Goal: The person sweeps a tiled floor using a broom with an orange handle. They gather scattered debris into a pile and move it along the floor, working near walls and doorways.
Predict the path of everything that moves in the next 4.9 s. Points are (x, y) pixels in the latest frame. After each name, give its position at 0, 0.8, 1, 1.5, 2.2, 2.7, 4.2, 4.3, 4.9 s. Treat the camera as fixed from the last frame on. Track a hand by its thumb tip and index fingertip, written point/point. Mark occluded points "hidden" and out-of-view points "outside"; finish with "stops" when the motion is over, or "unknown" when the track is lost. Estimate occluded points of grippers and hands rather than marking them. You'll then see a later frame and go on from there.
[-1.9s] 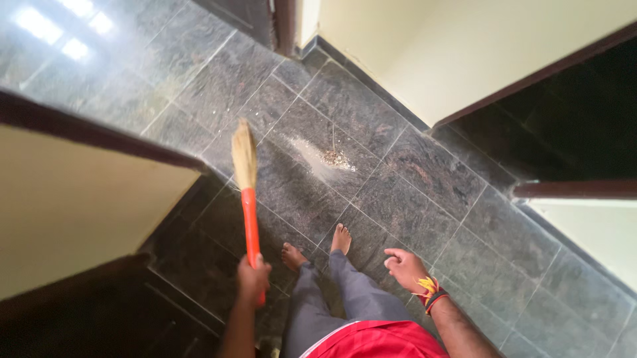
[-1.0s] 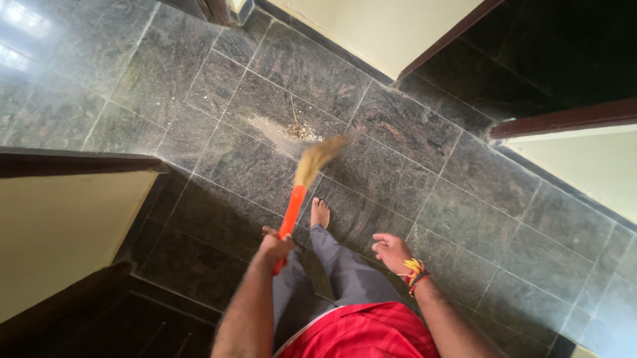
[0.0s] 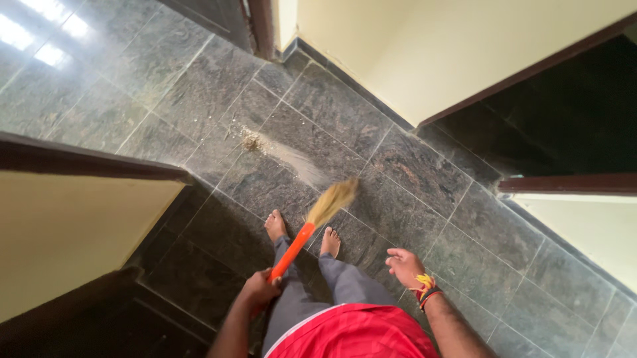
grass broom with orange handle: (307, 232) (191, 176) (216, 181) (263, 193) (242, 195) (179, 178) (263, 93) (275, 87) (221, 53)
left hand: (281, 277)/(275, 269) (201, 221)/(202, 221) (217, 237)/(212, 227) (258, 227)/(260, 229) (219, 250)/(222, 241) (186, 221)/(188, 221) (255, 129)/(257, 131) (268, 115)/(272, 120) (246, 78)/(248, 84)
right hand: (389, 260)/(388, 250) (321, 216)/(321, 207) (325, 217)/(326, 209) (338, 235)/(339, 227) (325, 223)/(326, 216) (324, 217)/(327, 209) (324, 100)/(322, 98) (327, 95)/(326, 93) (357, 110)/(358, 109)

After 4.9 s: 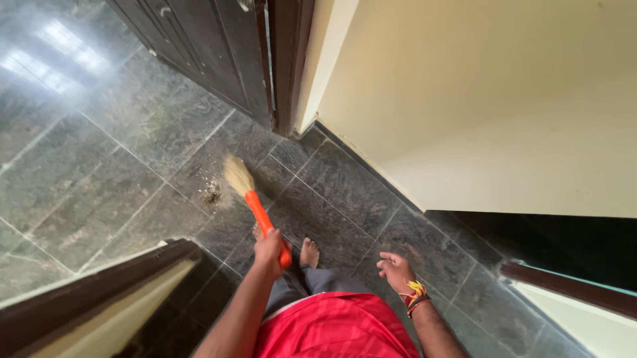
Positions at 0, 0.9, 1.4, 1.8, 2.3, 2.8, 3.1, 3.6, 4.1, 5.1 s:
grass broom with orange handle: (255, 204) (243, 195) (209, 234) (180, 252) (196, 243) (147, 266) (159, 240) (254, 215) (157, 208) (142, 170)
left hand: (277, 230)/(278, 233) (266, 218)/(262, 220) (215, 292)/(210, 278) (203, 282)/(203, 281) (212, 303)/(199, 295) (175, 298)/(169, 299) (183, 294)/(166, 287) (241, 249)/(244, 249) (175, 243)/(176, 240) (168, 199)/(171, 200)
right hand: (381, 263)/(380, 254) (375, 267)/(374, 259) (357, 255)/(356, 247) (342, 249)/(342, 240) (338, 246)/(338, 237) (336, 242)/(336, 233) (334, 238)/(335, 230) (337, 242)/(337, 235) (333, 236)/(334, 229) (266, 151)/(268, 147)

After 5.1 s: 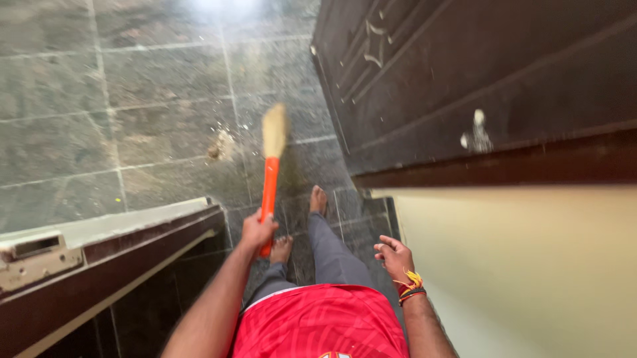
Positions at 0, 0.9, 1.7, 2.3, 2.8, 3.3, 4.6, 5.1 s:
grass broom with orange handle: (271, 174) (300, 127) (252, 115) (212, 116) (182, 166) (219, 126) (203, 166) (168, 152)
left hand: (273, 213)/(272, 212) (299, 169)/(297, 168) (250, 157)/(251, 155) (216, 155)/(211, 156) (221, 193)/(216, 199) (237, 160)/(236, 160) (241, 185)/(230, 195) (214, 182)/(210, 188)
right hand: (381, 245)/(380, 237) (389, 177)/(386, 172) (371, 149)/(369, 147) (340, 123)/(340, 119) (354, 145)/(353, 142) (355, 140)/(354, 138) (359, 149)/(359, 146) (348, 142)/(348, 140)

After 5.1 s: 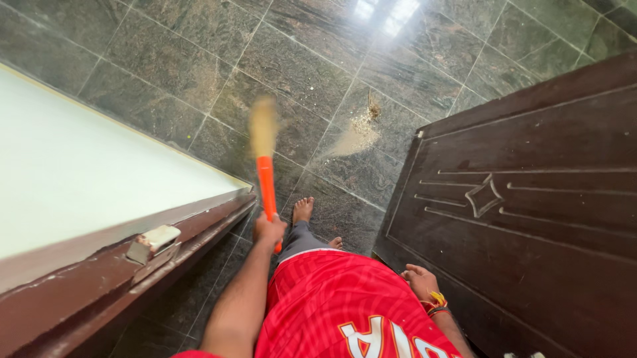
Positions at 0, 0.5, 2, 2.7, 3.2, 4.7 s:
grass broom with orange handle: (266, 171) (246, 175) (288, 127) (192, 126) (252, 90) (188, 39)
left hand: (281, 219)/(274, 219) (261, 212)/(257, 214) (278, 169)/(269, 167) (246, 137)/(233, 143) (248, 150)/(237, 141) (195, 77)/(192, 87)
right hand: (406, 269)/(405, 262) (401, 238)/(402, 232) (420, 179)/(418, 182) (404, 149)/(401, 149) (376, 149)/(376, 149) (344, 41)/(340, 47)

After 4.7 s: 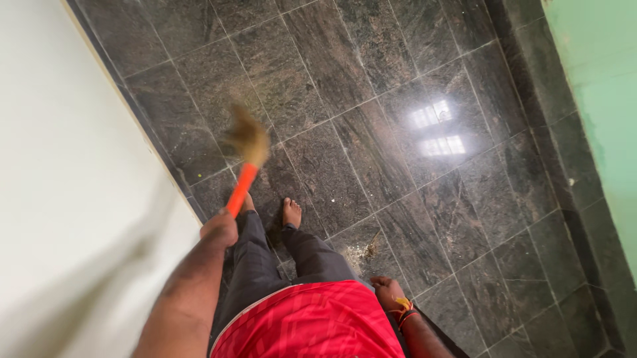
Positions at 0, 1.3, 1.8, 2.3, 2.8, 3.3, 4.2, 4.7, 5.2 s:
grass broom with orange handle: (249, 171) (132, 170) (161, 115) (167, 96) (95, 61) (113, 61) (78, 32) (99, 27) (98, 36)
left hand: (230, 214)/(223, 214) (169, 224)/(150, 223) (140, 184)/(131, 167) (156, 156)/(147, 142) (129, 119)/(113, 121) (130, 127)/(115, 122) (89, 107)/(74, 100) (76, 98)/(74, 89) (103, 93)/(96, 89)
right hand: (373, 280)/(368, 275) (290, 190)/(292, 184) (305, 177)/(309, 173) (300, 124)/(303, 124) (286, 78)/(287, 80) (256, 73)/(260, 82) (239, 62)/(245, 71) (236, 53)/(241, 62) (237, 57)/(246, 72)

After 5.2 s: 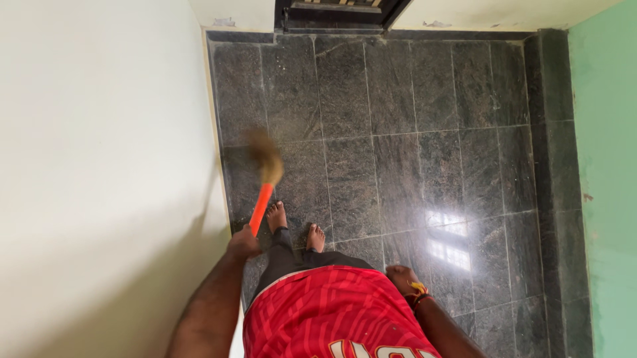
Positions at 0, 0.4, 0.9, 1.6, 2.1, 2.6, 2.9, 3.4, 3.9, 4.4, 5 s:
grass broom with orange handle: (267, 189) (242, 161) (234, 115) (228, 40) (216, 37) (232, 34) (259, 35) (206, 44) (331, 17) (304, 38) (310, 63)
left hand: (256, 241)/(248, 230) (255, 221)/(238, 210) (235, 178)/(219, 166) (248, 87)/(234, 87) (236, 87)/(223, 86) (239, 91)/(223, 86) (241, 81)/(232, 70) (230, 101)/(212, 97) (292, 65)/(289, 52) (311, 70)/(311, 87) (251, 85)/(252, 92)
right hand: (382, 266)/(381, 272) (374, 239)/(373, 230) (374, 201)/(372, 198) (389, 130)/(387, 131) (365, 127)/(367, 127) (371, 120)/(374, 122) (370, 123)/(371, 125) (374, 134)/(373, 142) (373, 118)/(370, 130) (295, 72)/(298, 78) (331, 102)/(330, 106)

